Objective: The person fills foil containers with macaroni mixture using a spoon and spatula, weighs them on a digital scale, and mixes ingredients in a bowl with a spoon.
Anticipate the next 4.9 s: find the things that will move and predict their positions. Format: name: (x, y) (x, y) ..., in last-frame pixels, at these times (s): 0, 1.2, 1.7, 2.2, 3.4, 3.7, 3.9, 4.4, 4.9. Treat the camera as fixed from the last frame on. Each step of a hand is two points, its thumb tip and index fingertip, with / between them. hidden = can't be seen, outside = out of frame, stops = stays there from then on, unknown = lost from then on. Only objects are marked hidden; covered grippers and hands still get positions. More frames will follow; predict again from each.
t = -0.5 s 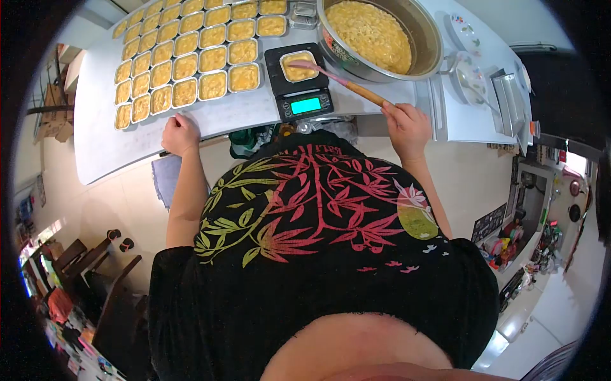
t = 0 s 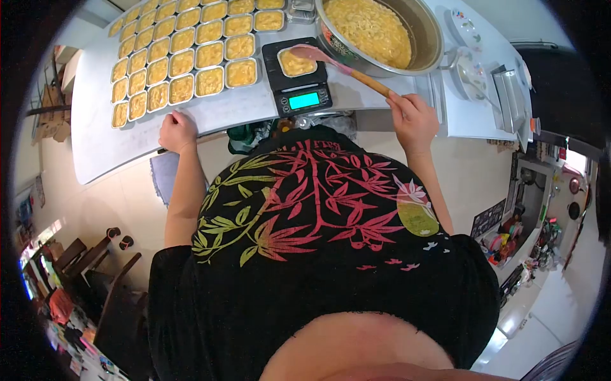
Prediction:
pink spatula with wooden handle: (349, 71) (413, 44) stops
metal spoon: (480, 91) hidden (477, 84) (491, 51) (327, 43) (345, 37) (359, 35) (403, 23) (409, 43)
left hand: (175, 111)/(178, 121) (294, 79)/(276, 42) (301, 79)/(287, 36) (309, 80)/(276, 29) (303, 92)/(265, 29) (308, 88)/(270, 28) (311, 84)/(273, 30) (296, 82)/(275, 34) (264, 95)/(234, 53)
right hand: (390, 102)/(391, 95) (451, 55)/(453, 53) (481, 93)/(485, 91) (502, 69)/(504, 69) (355, 31)/(367, 27) (372, 30)/(379, 29) (385, 32)/(394, 31) (425, 40)/(422, 32) (426, 53)/(424, 48)

